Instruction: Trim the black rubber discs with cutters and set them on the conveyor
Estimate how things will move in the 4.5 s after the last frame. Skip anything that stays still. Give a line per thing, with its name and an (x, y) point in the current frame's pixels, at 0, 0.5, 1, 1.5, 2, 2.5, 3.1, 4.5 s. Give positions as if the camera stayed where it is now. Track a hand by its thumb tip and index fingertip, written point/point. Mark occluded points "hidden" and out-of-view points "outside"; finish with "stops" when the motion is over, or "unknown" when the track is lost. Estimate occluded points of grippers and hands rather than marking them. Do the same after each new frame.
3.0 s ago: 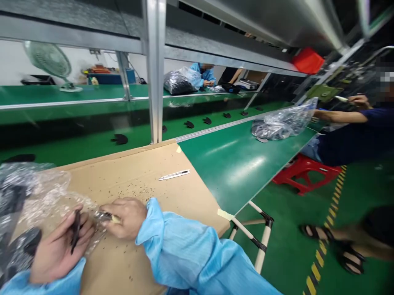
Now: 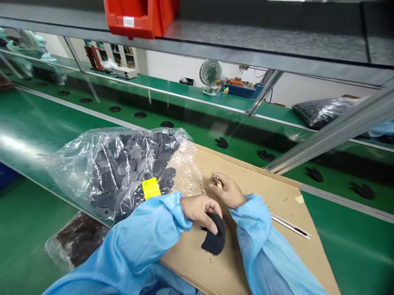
small metal cutters: (217, 182) (170, 172) (209, 174) (229, 204) (234, 197) (234, 200) (231, 200) (227, 206)
curved black rubber piece: (215, 235) (210, 215) (206, 200) (203, 188) (198, 185) (200, 188) (199, 189) (200, 191)
flat black rubber disc: hidden hidden (199, 175) (223, 190) (220, 196) (219, 196) (220, 196) (215, 195)
right hand: (211, 186)/(210, 183) (169, 176)/(163, 169) (198, 174)/(201, 172) (226, 198)/(223, 198) (225, 195)/(225, 191) (225, 195)/(225, 195) (218, 199)/(221, 192) (220, 200)/(217, 196)

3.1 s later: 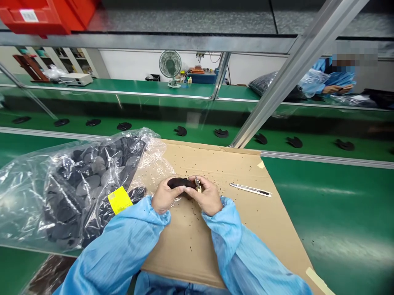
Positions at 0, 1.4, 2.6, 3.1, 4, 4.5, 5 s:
small metal cutters: (198, 185) (193, 192) (202, 183) (194, 186) (209, 186) (197, 182) (188, 186)
curved black rubber piece: (177, 183) (177, 184) (150, 121) (140, 125) stops
flat black rubber disc: (188, 184) (182, 185) (155, 118) hidden hidden hidden hidden
curved black rubber piece: (180, 130) (180, 130) (180, 130) (184, 129) (208, 187) (174, 181) (171, 179)
left hand: (185, 187)/(182, 181) (180, 182)/(185, 180) (156, 126)/(154, 118) (178, 136)/(174, 129) (188, 186)/(186, 176) (176, 174)/(173, 170) (175, 174)/(172, 169)
right hand: (186, 188)/(189, 180) (186, 188)/(183, 186) (195, 179)/(193, 181) (187, 185)/(194, 180) (198, 182)/(199, 182) (189, 185)/(195, 168) (186, 191)/(185, 179)

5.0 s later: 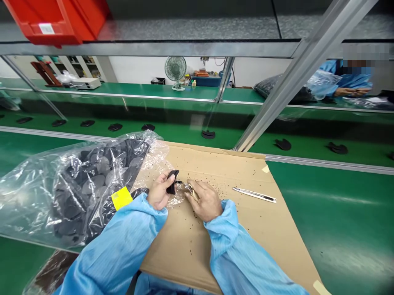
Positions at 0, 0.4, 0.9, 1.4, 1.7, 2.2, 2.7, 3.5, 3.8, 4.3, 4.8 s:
small metal cutters: (189, 188) (189, 189) (195, 187) (186, 196) (184, 198) (183, 197) (195, 188) (186, 179) (182, 176) (203, 185) (202, 186)
curved black rubber piece: (172, 181) (172, 181) (171, 172) (171, 184) (173, 188) (174, 189) (149, 162) (132, 174) (147, 168) (175, 178) (173, 179)
flat black rubber disc: hidden hidden hidden hidden hidden hidden hidden hidden (172, 175) (188, 187) (188, 184)
left hand: (176, 176)/(174, 171) (175, 176)/(174, 172) (171, 173)/(168, 171) (174, 177)/(178, 175) (178, 179)/(180, 178) (178, 179)/(179, 178) (147, 159)/(150, 159) (130, 171)/(131, 167) (150, 170)/(154, 166) (182, 185)/(181, 175) (184, 187)/(180, 174)
right hand: (187, 193)/(187, 182) (193, 192)/(187, 181) (192, 188)/(190, 178) (184, 199)/(179, 186) (184, 201)/(178, 189) (187, 202)/(179, 191) (190, 190)/(188, 182) (141, 191)/(140, 188) (175, 181)/(176, 179) (192, 188)/(192, 181) (191, 187)/(193, 178)

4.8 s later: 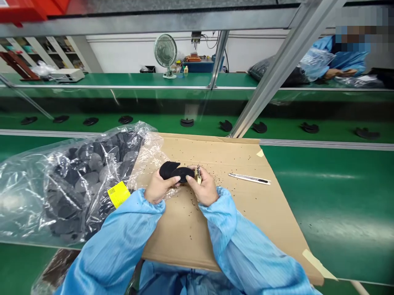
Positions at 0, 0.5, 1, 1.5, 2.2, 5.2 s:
curved black rubber piece: (169, 170) (172, 171) (169, 170) (174, 175) (176, 182) (144, 122)
curved black rubber piece: (187, 122) (187, 122) (187, 122) (187, 122) (187, 122) (170, 155)
left hand: (180, 177)/(176, 165) (182, 177)/(180, 166) (177, 174)/(176, 163) (181, 178)/(181, 170) (182, 185)/(179, 180) (169, 154)/(172, 147)
right hand: (188, 176)/(189, 167) (187, 176)/(186, 173) (187, 175)/(187, 172) (187, 178)/(185, 174) (182, 183)/(187, 177) (193, 169)/(199, 160)

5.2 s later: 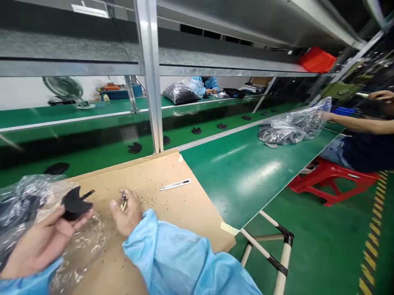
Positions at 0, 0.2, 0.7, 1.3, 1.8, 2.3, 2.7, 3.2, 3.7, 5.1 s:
small metal cutters: (124, 201) (120, 204) (110, 218) (111, 218) (113, 215) (104, 236) (104, 238) (104, 241) (108, 226) (99, 234)
curved black rubber piece: (76, 204) (62, 223) (62, 227) (62, 229) (64, 223) (60, 244) (59, 251) (64, 252) (60, 249) (50, 270)
left hand: (71, 205)/(74, 194) (74, 220)/(72, 208) (77, 222)/(82, 216) (76, 223)/(82, 215) (76, 221)/(77, 211) (75, 223)/(81, 219) (77, 226)/(86, 220) (84, 228)/(92, 223) (78, 225)/(89, 218) outside
right hand: (110, 206)/(118, 191) (109, 210)/(117, 188) (106, 222)/(102, 204) (113, 219)/(104, 206) (110, 221)/(104, 206) (103, 240)/(92, 227) (102, 244)/(91, 232) (112, 244)/(95, 242) (105, 233)/(97, 229) (80, 250)/(87, 241)

